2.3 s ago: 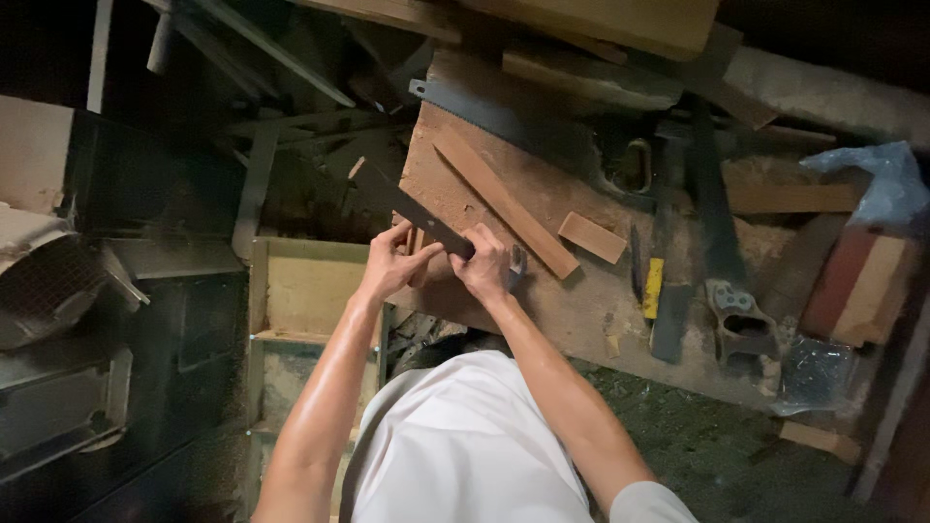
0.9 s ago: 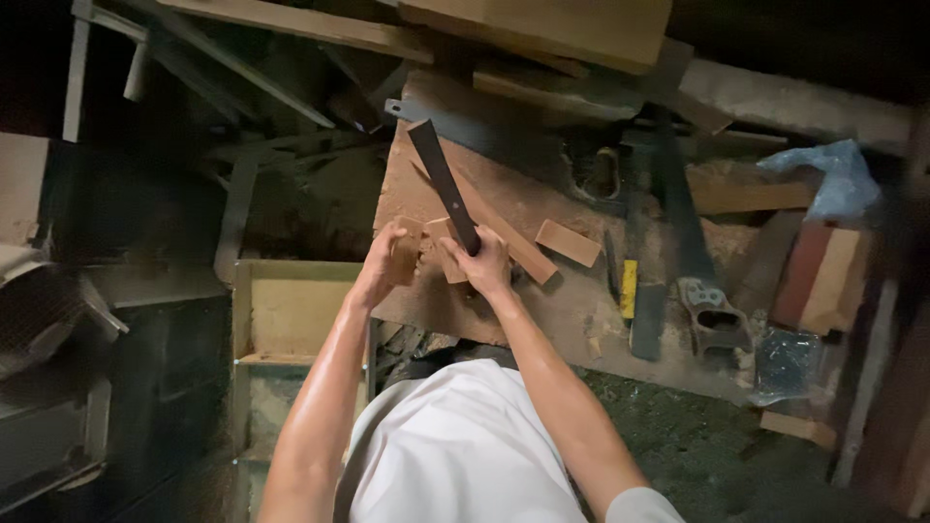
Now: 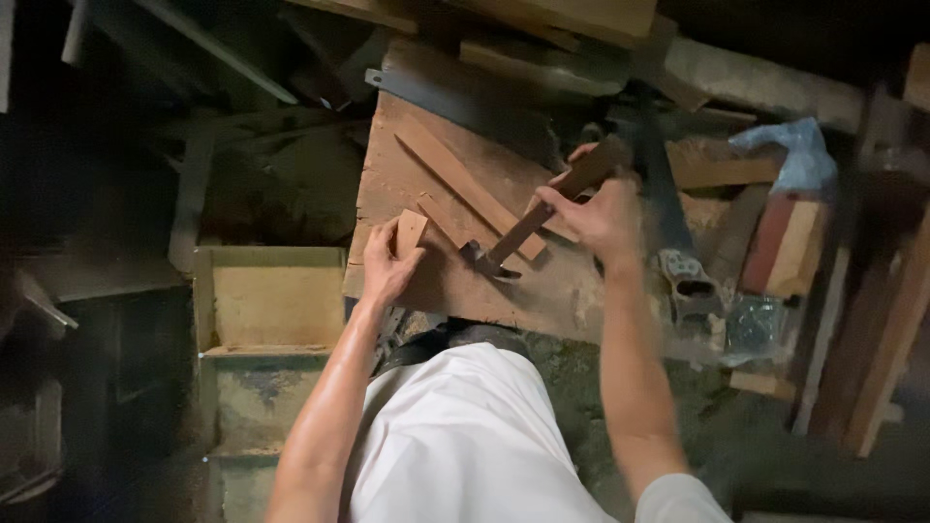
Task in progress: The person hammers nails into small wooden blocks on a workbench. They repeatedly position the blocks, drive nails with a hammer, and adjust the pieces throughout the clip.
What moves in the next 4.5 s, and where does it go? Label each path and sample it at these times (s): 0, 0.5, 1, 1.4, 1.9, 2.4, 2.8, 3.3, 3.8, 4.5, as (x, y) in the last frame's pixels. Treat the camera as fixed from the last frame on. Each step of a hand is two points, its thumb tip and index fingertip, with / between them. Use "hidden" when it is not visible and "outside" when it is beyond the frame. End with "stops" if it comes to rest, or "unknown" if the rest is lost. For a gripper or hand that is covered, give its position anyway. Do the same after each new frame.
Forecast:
claw hammer with dark wooden handle: (541, 212) (567, 249) (527, 290) (525, 300) (562, 319) (605, 314) (721, 291) (705, 273) (664, 253) (714, 297)
small wooden block with nails: (410, 234) (474, 245) (466, 232) (451, 214) (502, 234) (556, 260) (589, 274) (589, 271) (609, 261) (627, 276)
red and pale two-tone wood block: (780, 245) (780, 245) (780, 245) (780, 245) (780, 245) (780, 245) (780, 245) (761, 224) (749, 208) (767, 240)
left hand: (420, 250)/(401, 217) (481, 263)/(473, 229) (473, 248)/(464, 218) (461, 231)/(443, 205) (510, 246)/(493, 221) (560, 273)/(546, 248) (592, 288)/(578, 258) (595, 285)/(580, 262) (612, 278)/(599, 252) (629, 293)/(617, 266)
right hand: (544, 189)/(567, 163) (604, 252)/(627, 225) (504, 291)/(504, 260) (502, 300)/(513, 296) (556, 321)/(564, 321) (603, 315)/(607, 311) (712, 286)/(700, 296) (700, 277)/(689, 287) (661, 262)/(656, 276) (706, 299)/(700, 313)

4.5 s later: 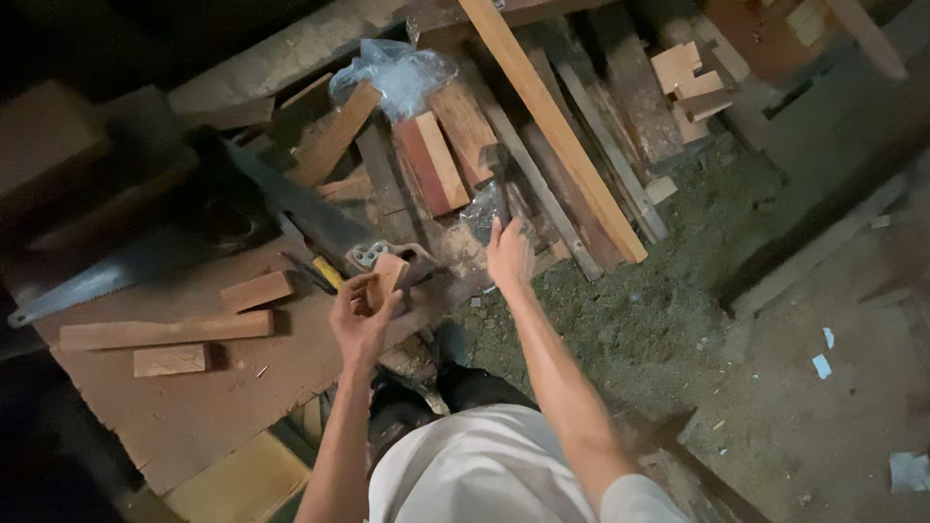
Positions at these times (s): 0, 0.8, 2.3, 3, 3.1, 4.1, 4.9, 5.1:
claw hammer with dark wooden handle: (504, 208) (365, 267) (285, 375) (282, 380) (282, 364) (285, 374) (296, 366) (287, 384)
small wooden block with nails: (385, 278) (269, 317) (227, 394) (229, 392) stops
left hand: (395, 291)/(372, 276) (282, 318)/(240, 313) (249, 393)/(197, 395) (255, 394)/(190, 386) (257, 389)/(208, 388) (249, 388)/(209, 391) (239, 407)/(204, 392) (241, 407)/(202, 393)
right hand: (496, 218)/(511, 227) (366, 283)/(378, 279) (297, 387)/(296, 364) (292, 388)/(294, 369) (295, 382)/(298, 365) (302, 387)/(300, 365) (303, 385)/(315, 364) (290, 394)/(299, 376)

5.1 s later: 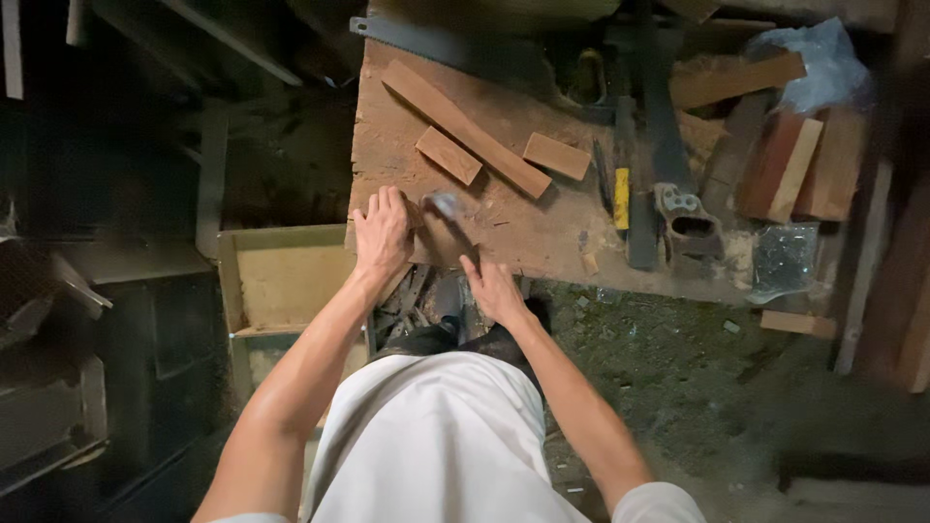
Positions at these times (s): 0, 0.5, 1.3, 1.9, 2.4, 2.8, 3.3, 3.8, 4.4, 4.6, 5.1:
claw hammer with dark wooden handle: (464, 244) (466, 236) (485, 225) (488, 210) (521, 204) (574, 200) (505, 172) (482, 168) (488, 192) (487, 199) (487, 205)
small wooden block with nails: (411, 219) (411, 221) (395, 212) (393, 206) (407, 213) (402, 202) (389, 197) (366, 192) (363, 200) (369, 206) (371, 204)
small wooden block: (449, 155) (449, 155) (449, 155) (449, 155) (449, 155) (449, 155) (449, 155) (443, 172) (435, 227) (437, 228) (412, 208)
left hand: (404, 233)/(394, 197) (407, 233)/(395, 197) (409, 231)/(379, 202) (408, 231)/(374, 197) (419, 237)/(393, 202) (399, 197)/(411, 193) (385, 189)/(403, 187) (390, 221)/(367, 187) (380, 213)/(380, 202) (388, 227)/(387, 209) (393, 239)/(383, 211)
right hand: (464, 253)/(472, 246) (465, 252)/(474, 251) (483, 244)/(488, 250) (484, 235)/(488, 235) (507, 224)/(518, 229) (542, 226)/(562, 231) (476, 200)/(501, 176) (474, 204)/(494, 171) (458, 211)/(476, 193) (461, 214)/(487, 186) (454, 207)/(474, 198)

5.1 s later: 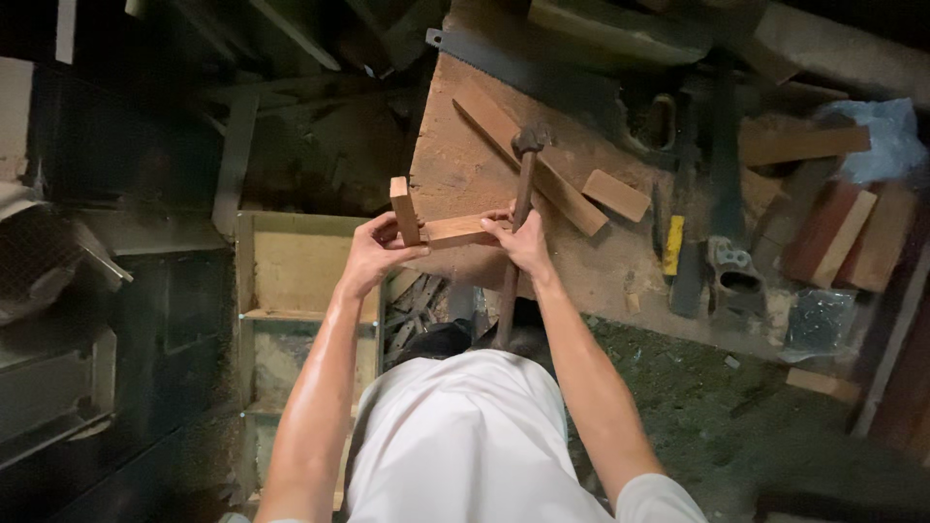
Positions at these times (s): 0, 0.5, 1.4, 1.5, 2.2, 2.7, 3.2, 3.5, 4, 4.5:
claw hammer with dark wooden handle: (519, 225) (517, 226) (507, 198) (506, 195) (512, 201) (513, 200) (519, 192) (561, 173) (493, 223) (484, 220)
small wooden block with nails: (405, 212) (413, 208) (430, 193) (431, 193) (426, 198) (426, 201) (427, 197) stops
small wooden block: (456, 230) (467, 228) (470, 191) (469, 190) (444, 188) (430, 186) (422, 186) (396, 187) (376, 189) (359, 194)
left hand: (424, 251)/(416, 220) (432, 247)/(421, 218) (445, 215)/(435, 181) (444, 217)/(440, 173) (450, 210)/(436, 170) (450, 210)/(444, 171) (445, 209)/(439, 174) (445, 206)/(433, 176) stops
right hand: (485, 223)/(506, 217) (482, 220)/(506, 220) (472, 181)/(491, 184) (471, 180)/(482, 179) (484, 180)/(489, 169) (484, 179)/(490, 167) (489, 174)/(494, 173) (539, 186)/(556, 227) (491, 239)/(500, 234) (490, 241)/(488, 228)

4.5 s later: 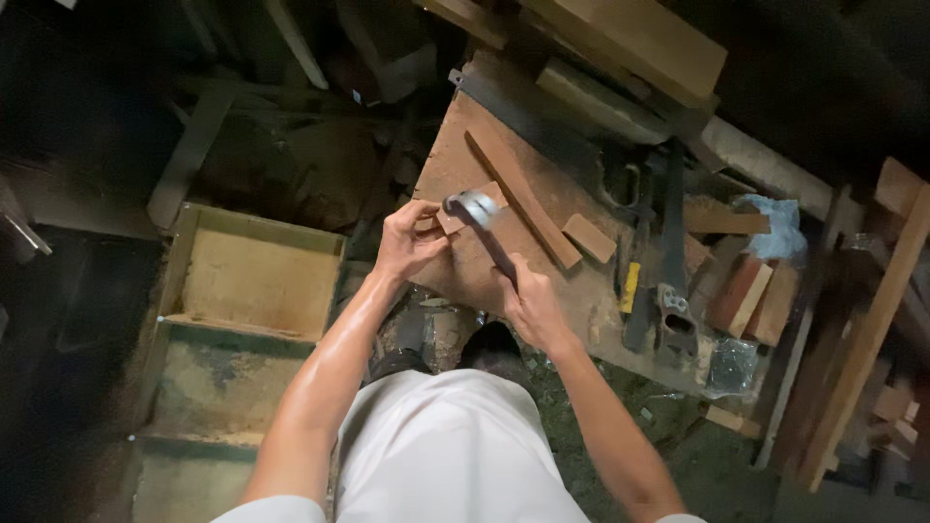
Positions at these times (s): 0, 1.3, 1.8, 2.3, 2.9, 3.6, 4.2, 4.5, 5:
claw hammer with dark wooden handle: (498, 254) (496, 255) (507, 251) (494, 262) (488, 256) (487, 253) (494, 250) (496, 250) (506, 197)
right hand: (503, 274)/(500, 262) (495, 274)/(497, 268) (504, 273)/(507, 264) (494, 278)/(497, 267) (492, 277)/(498, 268) (487, 272)/(494, 265) (493, 270)/(502, 264) (495, 270)/(500, 263) (494, 215)/(512, 206)

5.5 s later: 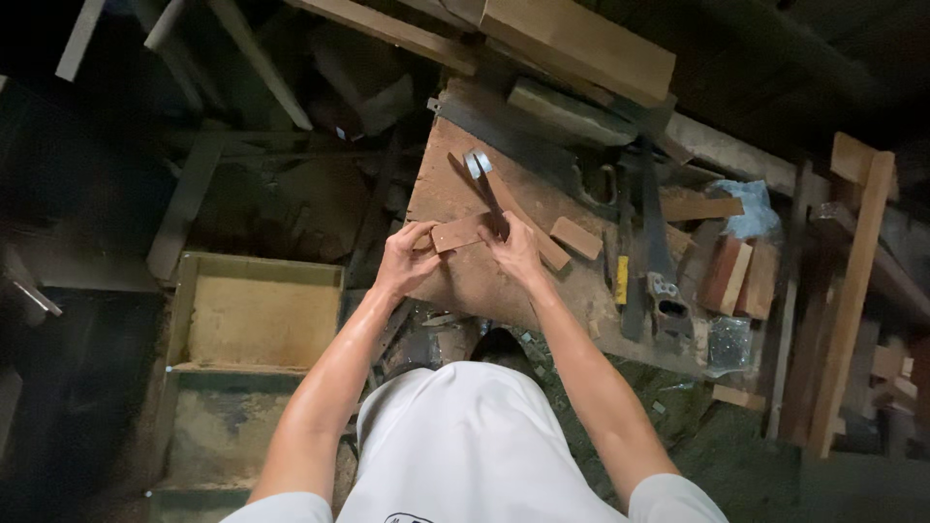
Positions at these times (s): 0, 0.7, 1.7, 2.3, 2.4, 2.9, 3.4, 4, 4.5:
claw hammer with dark wooden handle: (494, 212) (508, 213) (493, 264) (476, 262) (477, 264) (474, 261) (473, 268) (546, 296) (588, 330)
small wooden block with nails: (427, 243) (429, 240) (426, 244) (424, 244) (425, 243) (432, 241) (416, 243) (495, 264) (531, 280)
small wooden block: (462, 232) (464, 231) (459, 231) (464, 230) (465, 229) (465, 227) (458, 227) (519, 266) (554, 282)
left hand: (449, 252)/(440, 224) (447, 253)/(441, 221) (439, 255)/(437, 221) (442, 253)/(439, 226) (440, 254)/(435, 225) (446, 249)/(435, 223) (437, 253)/(428, 227) (508, 266)/(506, 241) (560, 279)/(557, 245)
right hand: (478, 225)/(494, 218) (480, 228)/(498, 228) (491, 281)/(495, 274) (480, 283)/(487, 273) (482, 286)/(486, 275) (476, 279)/(487, 275) (475, 282)/(485, 275) (539, 304)/(532, 314) (559, 319)/(575, 329)

